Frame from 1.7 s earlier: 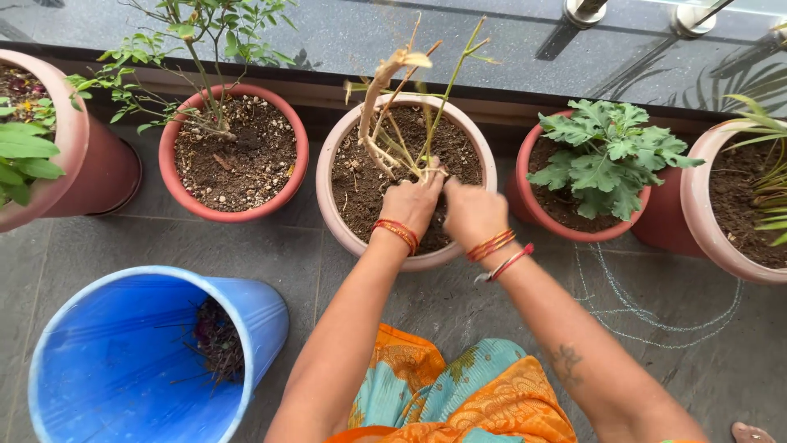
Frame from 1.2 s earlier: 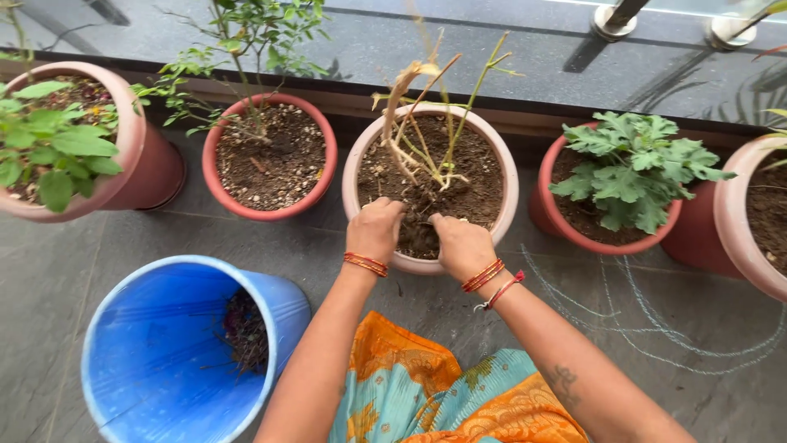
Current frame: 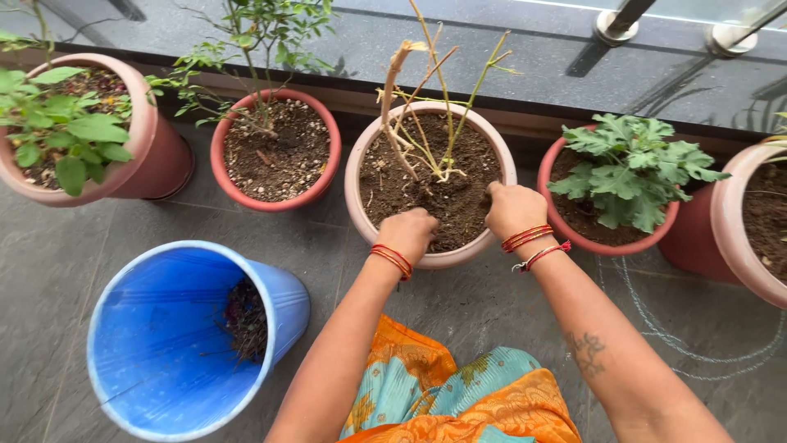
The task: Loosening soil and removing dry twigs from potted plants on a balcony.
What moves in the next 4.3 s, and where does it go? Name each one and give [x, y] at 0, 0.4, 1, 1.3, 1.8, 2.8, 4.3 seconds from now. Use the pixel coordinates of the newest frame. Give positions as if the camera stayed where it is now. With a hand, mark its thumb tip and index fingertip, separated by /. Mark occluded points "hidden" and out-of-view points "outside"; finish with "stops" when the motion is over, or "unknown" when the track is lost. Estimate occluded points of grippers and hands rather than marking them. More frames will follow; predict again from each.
left hand: [431, 238]/[430, 234] [372, 191]/[368, 189] [377, 185]/[379, 188] [385, 173]/[378, 175] [384, 177]/[379, 180] [312, 240]/[313, 239] [238, 305]/[237, 291]
right hand: [497, 209]/[493, 201] [464, 223]/[457, 212] [455, 219]/[455, 220] [462, 206]/[460, 197] [431, 220]/[431, 213] [393, 205]/[395, 199] [395, 245]/[381, 239]

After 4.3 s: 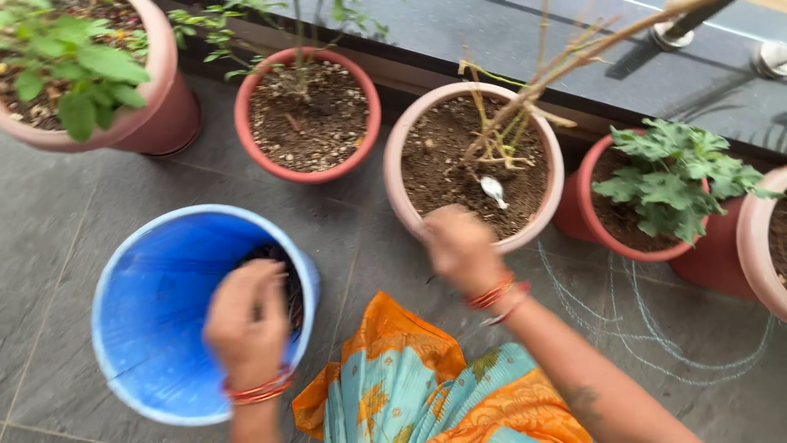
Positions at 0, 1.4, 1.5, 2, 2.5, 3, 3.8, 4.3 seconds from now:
small metal spoon: [493, 190] [503, 165] [496, 183] [500, 176] [505, 168] [505, 168] [506, 169] hidden
left hand: [274, 281]/[276, 266] [461, 185]/[461, 174] [461, 193]/[473, 185] [453, 187]/[450, 186] [438, 201]/[441, 204] [439, 183]/[442, 183] [349, 225]/[358, 231] [237, 327]/[233, 318]
right hand: [439, 234]/[427, 225] [511, 181]/[507, 175] [511, 193]/[502, 184] [512, 206]/[503, 198] [529, 198]/[522, 194] [530, 208]/[523, 209] [514, 176]/[514, 161] [508, 175]/[509, 160]

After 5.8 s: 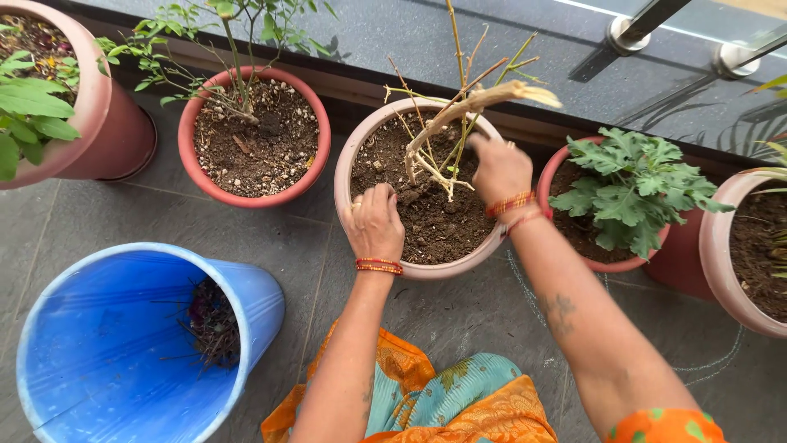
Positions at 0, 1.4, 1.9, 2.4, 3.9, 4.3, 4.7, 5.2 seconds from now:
small metal spoon: hidden [475, 189] [475, 189] [475, 189] [475, 189] [474, 190] [498, 152] hidden
left hand: [395, 198]/[392, 198] [201, 332]/[176, 312] [407, 292]/[411, 291] [388, 287]/[390, 291] [397, 203]/[391, 202] [413, 208]/[407, 205] [408, 204]/[404, 201] [402, 203]/[397, 202]
right hand: [488, 160]/[474, 148] [460, 217]/[465, 211] [437, 235]/[437, 224] [444, 218]/[449, 207] [420, 239]/[414, 230] [466, 202]/[485, 187] [505, 150]/[509, 146] [496, 142]/[491, 140]

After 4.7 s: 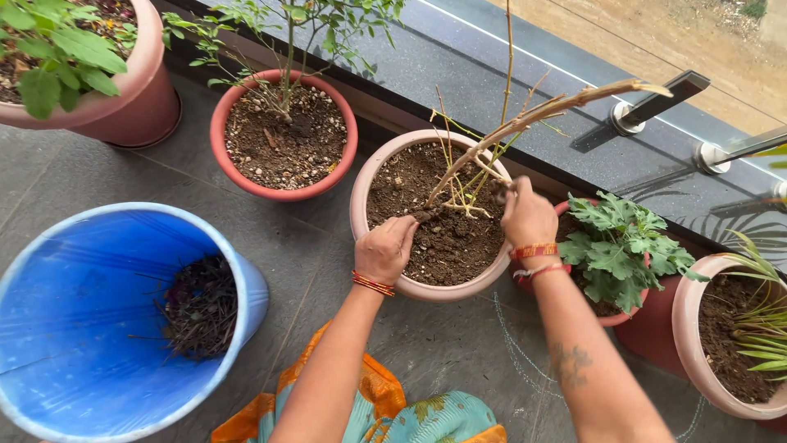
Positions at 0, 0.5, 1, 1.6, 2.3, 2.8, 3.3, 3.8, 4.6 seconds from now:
small metal spoon: [502, 194] hidden hidden [439, 233] [466, 168] hidden hidden hidden hidden
left hand: [415, 225]/[412, 221] [409, 223]/[405, 222] [405, 223]/[401, 219] [407, 226]/[403, 223] [411, 225]/[407, 220] [411, 227]/[407, 223] [408, 226]/[404, 225] [407, 229]/[403, 226] [403, 230]/[401, 233]
right hand: [509, 194]/[512, 190] [500, 185]/[496, 182] [498, 227]/[498, 214] [470, 233]/[472, 233] [481, 178]/[473, 168] [484, 181]/[479, 177] [503, 213]/[500, 207] [495, 228]/[499, 227] [472, 250]/[474, 246]

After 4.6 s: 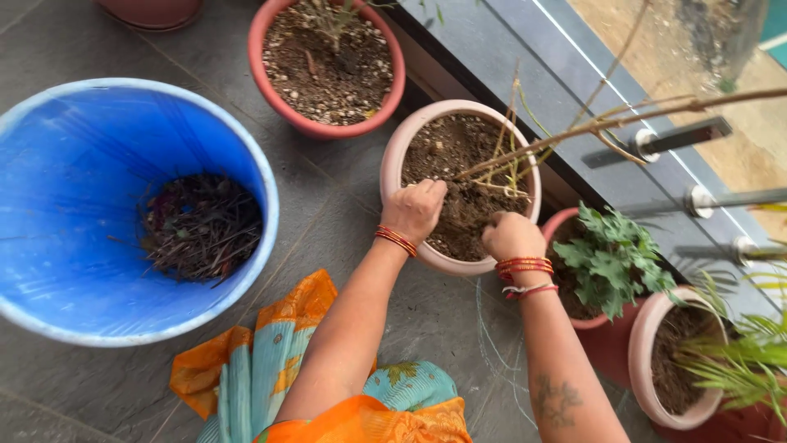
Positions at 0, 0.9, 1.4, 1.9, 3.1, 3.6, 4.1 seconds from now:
left hand: [442, 190]/[439, 192] [448, 190]/[446, 184] [446, 185]/[449, 176] [447, 183]/[449, 174] [428, 188]/[451, 163] [440, 191]/[464, 169] [459, 208]/[460, 156]
right hand: [493, 229]/[493, 227] [461, 211]/[460, 207] [502, 242]/[500, 239] [464, 240]/[463, 238] [443, 209]/[447, 215] [486, 206]/[490, 209] [474, 233]/[475, 214]

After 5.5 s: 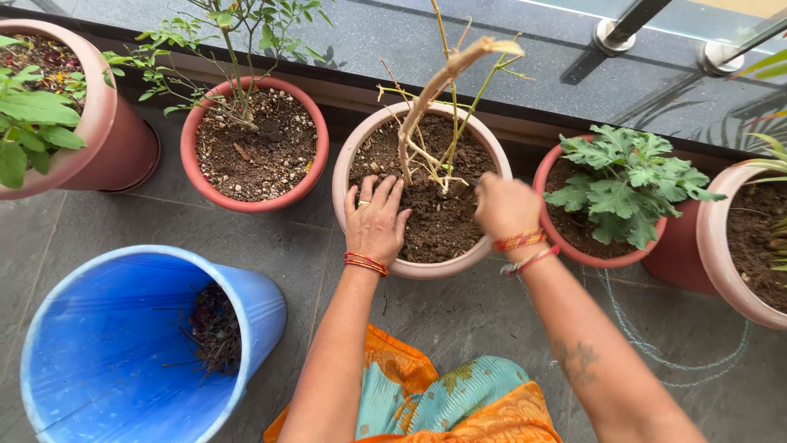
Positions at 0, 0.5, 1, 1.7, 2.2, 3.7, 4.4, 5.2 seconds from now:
small metal spoon: hidden hidden hidden hidden hidden [431, 222] [521, 197] [613, 171]
left hand: [408, 211]/[400, 177] [415, 216]/[400, 179] [412, 214]/[405, 183] [409, 207]/[412, 182] [418, 217]/[409, 184] [426, 225]/[420, 206] [423, 229]/[420, 225] [485, 247]/[488, 227]
right hand: [478, 187]/[484, 190] [435, 131]/[435, 128] [455, 134]/[437, 126] [465, 143]/[460, 139] [459, 212]/[453, 203] [447, 232]/[438, 219] [495, 246]/[489, 223] [632, 180]/[627, 168]

